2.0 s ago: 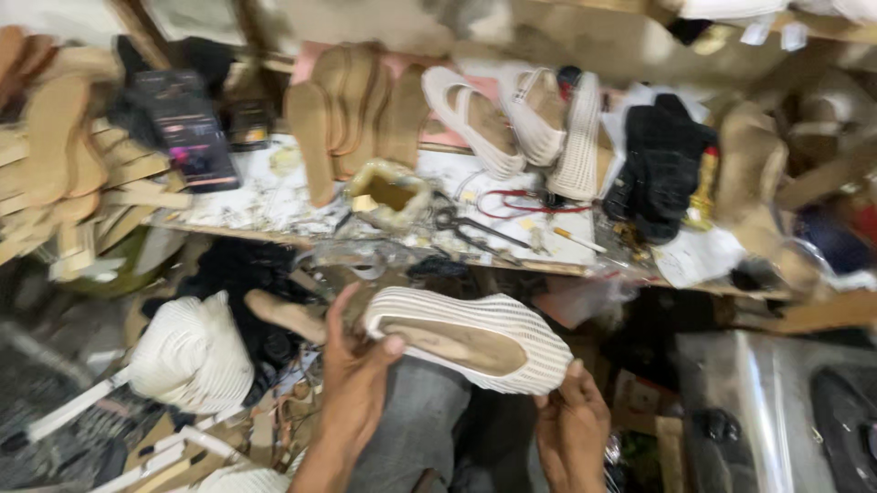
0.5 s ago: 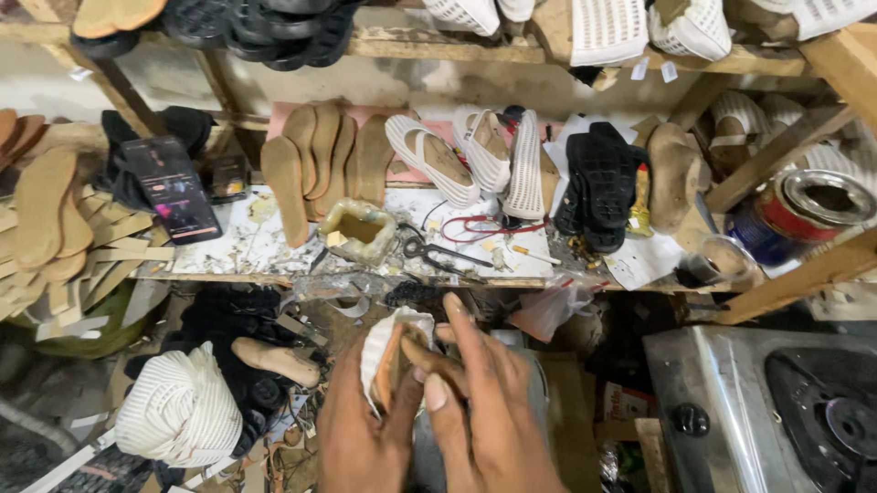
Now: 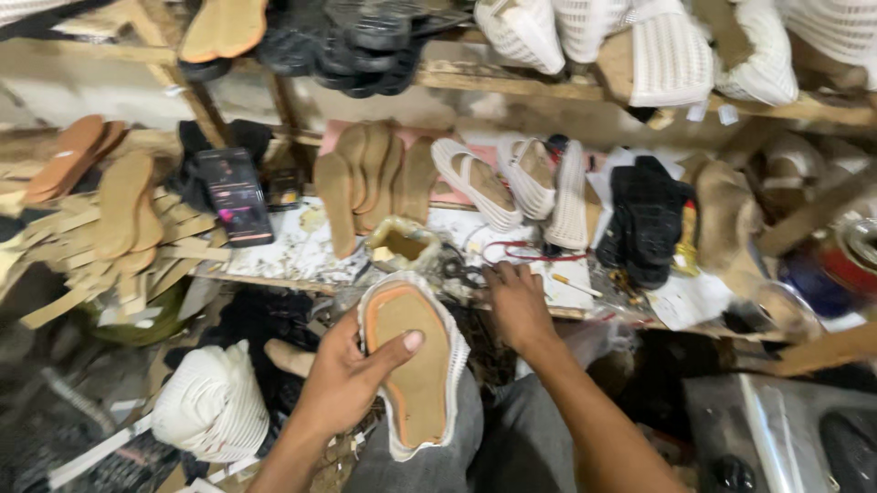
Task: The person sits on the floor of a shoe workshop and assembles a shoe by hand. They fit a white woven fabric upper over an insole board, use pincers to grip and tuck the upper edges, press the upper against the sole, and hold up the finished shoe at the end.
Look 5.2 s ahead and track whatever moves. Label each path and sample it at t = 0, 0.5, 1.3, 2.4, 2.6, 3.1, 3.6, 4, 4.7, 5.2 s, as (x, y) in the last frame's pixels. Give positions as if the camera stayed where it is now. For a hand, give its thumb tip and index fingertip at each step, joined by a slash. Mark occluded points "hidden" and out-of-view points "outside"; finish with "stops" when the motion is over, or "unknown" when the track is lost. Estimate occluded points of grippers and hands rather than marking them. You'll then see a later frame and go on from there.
white woven shoe on a last with tan insole: (414, 364) (434, 355) (479, 393) (411, 396) (411, 379) (421, 366) (430, 379) (384, 364) (378, 403) (387, 388)
dark metal pincers: (480, 275) (541, 285) (545, 384) (435, 369) (494, 326) (497, 256) (506, 270) stops
cobbler's hammer: hidden hidden hidden hidden hidden hidden hidden hidden (445, 418) (426, 414)
left hand: (414, 342)/(412, 307) (443, 327)/(423, 269) (485, 404)/(486, 337) (408, 335)/(427, 327) (393, 320)/(398, 308) (406, 307)/(409, 287) (420, 327)/(428, 302) (363, 298)/(369, 282) (390, 393)/(384, 319) (389, 358)/(365, 298)
right hand: (487, 298)/(487, 270) (524, 300)/(518, 289) (549, 396)/(581, 428) (451, 417)/(452, 378) (477, 336)/(491, 317) (476, 280)/(471, 263) (445, 331)/(470, 308) outside (422, 401)/(427, 381) (445, 445)/(430, 421)

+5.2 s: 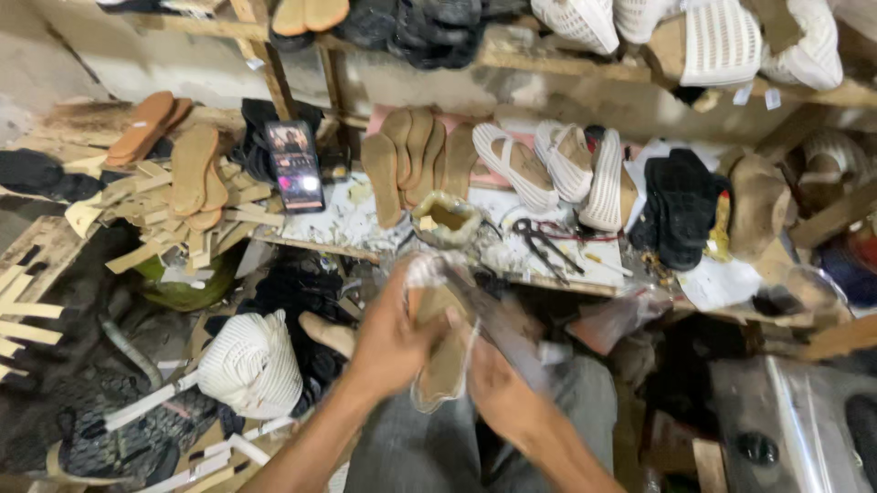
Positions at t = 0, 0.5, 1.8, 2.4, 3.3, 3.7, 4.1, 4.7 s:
white woven shoe on a last with tan insole: (441, 333) (397, 308) (474, 420) (472, 436) (465, 442) (458, 447) (463, 449) (458, 456)
cobbler's hammer: (493, 336) (424, 464) hidden hidden hidden hidden hidden hidden
left hand: (444, 306)/(424, 252) (368, 265)/(353, 241) (491, 410)/(472, 346) (492, 423)/(477, 356) (481, 430)/(466, 360) (476, 442)/(471, 365) (471, 443)/(484, 364) (476, 446)/(475, 378)
right hand: (507, 366)/(493, 347) (467, 441)/(479, 411) (482, 401)/(486, 336) (500, 387)/(503, 379) (488, 395)/(491, 369) (479, 421)/(486, 384) (485, 422)/(496, 385) (492, 435)/(497, 422)

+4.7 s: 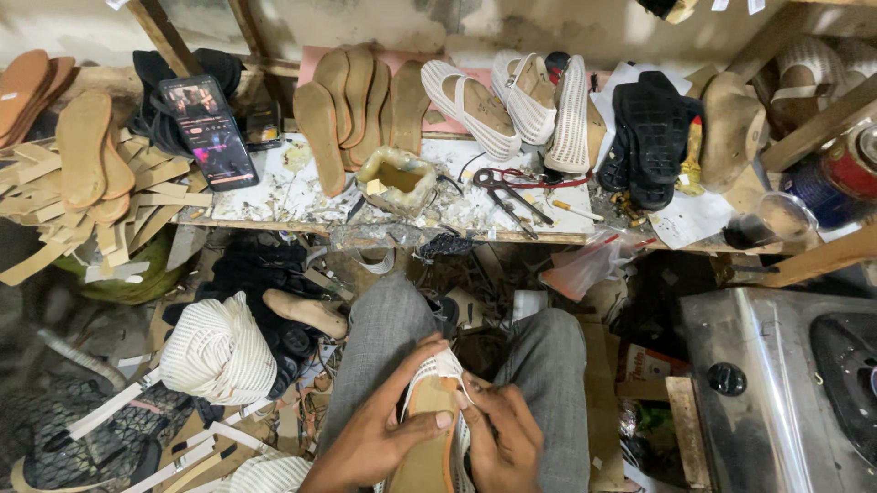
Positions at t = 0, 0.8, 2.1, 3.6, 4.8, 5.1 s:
white woven shoe on a last with tan insole: (430, 431) (441, 438) (452, 422) (408, 413) (413, 425) (416, 431)
left hand: (447, 422)/(442, 348) (428, 460)/(422, 378) (429, 463)/(445, 380) (418, 360)/(412, 324) (418, 374)/(415, 338) (425, 394)/(420, 345)
right hand: (464, 403)/(468, 390) (477, 451)/(480, 437) (492, 404)/(491, 368) (439, 348)/(430, 331) (441, 383)/(434, 356) (445, 384)/(437, 359)

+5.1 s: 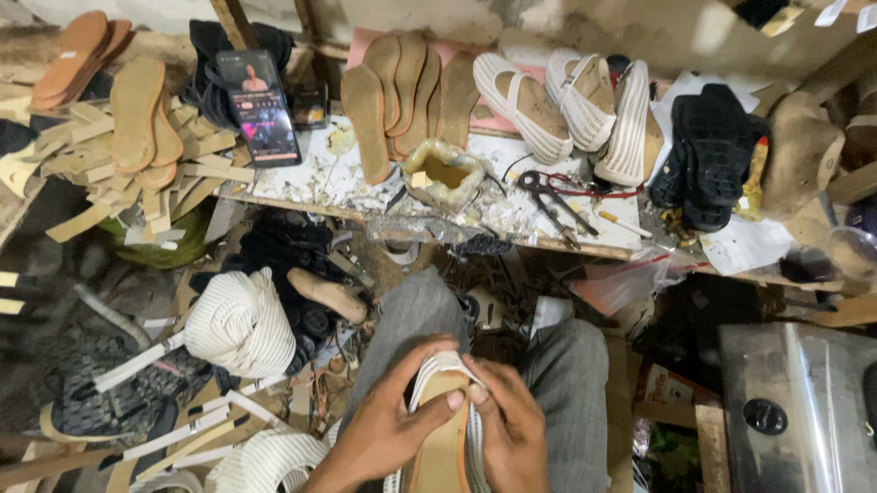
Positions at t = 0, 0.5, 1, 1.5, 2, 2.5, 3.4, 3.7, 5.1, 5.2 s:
white woven shoe on a last with tan insole: (441, 435) (439, 441) (442, 441) (443, 446) (449, 350) (484, 309) (473, 304) (463, 310) (456, 327) (456, 325)
left hand: (456, 400)/(452, 348) (453, 399)/(454, 355) (458, 404)/(459, 350) (452, 429)/(466, 350) (436, 302)/(403, 254) (458, 277)/(423, 251) (446, 276)/(421, 250) (447, 274)/(421, 248) (440, 280)/(424, 231) (439, 277)/(421, 232)
right hand: (474, 390)/(467, 364) (473, 400)/(474, 379) (472, 406)/(461, 377) (447, 433)/(449, 401) (483, 364)/(500, 313) (447, 341)/(461, 311) (452, 318)/(505, 266) (445, 310)/(474, 253) (479, 323)/(465, 292) (483, 328)/(463, 292)

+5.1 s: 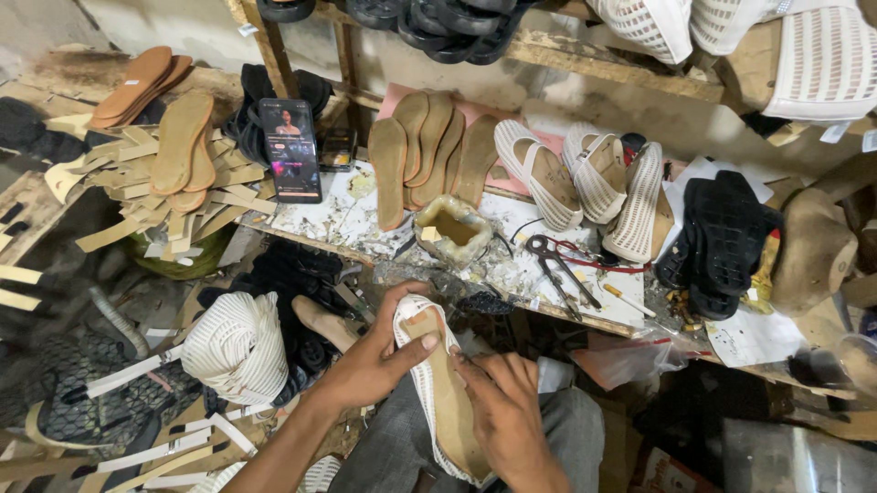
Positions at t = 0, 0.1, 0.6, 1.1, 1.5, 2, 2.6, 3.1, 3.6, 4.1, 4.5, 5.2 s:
white woven shoe on a last with tan insole: (444, 390) (444, 388) (447, 390) (451, 394) (448, 394) (463, 398) (481, 398) (484, 404) (480, 405) (479, 400) stops
dark metal pincers: (558, 270) (558, 270) (558, 270) (558, 270) (558, 270) (558, 270) (561, 254) (528, 426) (520, 413) (504, 404) (551, 282) (554, 265)
left hand: (433, 340)/(425, 288) (433, 337)/(421, 288) (457, 340)/(430, 295) (450, 347)/(431, 300) (449, 346)/(434, 299) (463, 339)/(439, 295) (479, 337)/(452, 294) (491, 355)/(462, 304) (488, 362)/(461, 309) (484, 346)/(458, 300) (471, 337)/(448, 298) (470, 334)/(455, 302)
right hand: (468, 388)/(457, 355) (471, 394)/(455, 355) (476, 409)/(462, 366) (483, 403)/(472, 369) (475, 410)/(467, 371) (492, 379)/(489, 357) (557, 276)/(570, 270) (523, 444)/(507, 440) (513, 422)/(533, 453) (502, 428)/(506, 422) (546, 305)/(566, 279) (494, 364)/(492, 357)

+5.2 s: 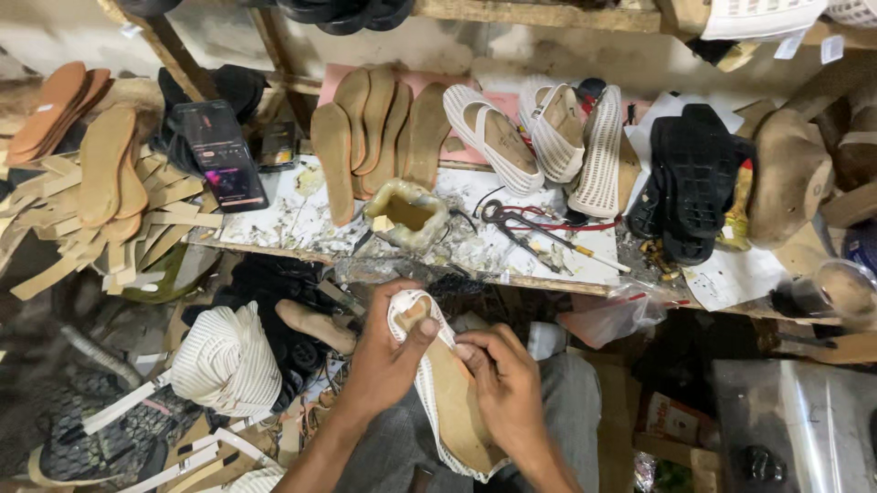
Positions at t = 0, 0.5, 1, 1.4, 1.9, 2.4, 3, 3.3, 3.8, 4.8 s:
white woven shoe on a last with tan insole: (449, 386) (445, 387) (441, 387) (436, 381) (436, 386) (448, 383) (517, 415) (513, 411) (507, 412) (475, 391)
cobbler's hammer: (416, 485) (416, 485) (416, 485) (416, 485) (416, 485) (416, 485) (565, 482) (535, 422) (495, 461) outside
left hand: (434, 320)/(417, 288) (434, 309)/(418, 288) (447, 331)/(418, 291) (433, 322)/(411, 285) (406, 381)/(402, 301) (420, 418)/(416, 343) (468, 441)/(469, 369) (465, 433)/(466, 365) (458, 434)/(460, 364) (453, 404)/(446, 340)
right hand: (465, 346)/(463, 339) (469, 373)/(458, 347) (469, 388)/(453, 361) (441, 407)/(446, 360) (416, 390)/(439, 348) outside outside (549, 475)/(541, 462) (504, 492)/(506, 465) (482, 444)/(502, 368)

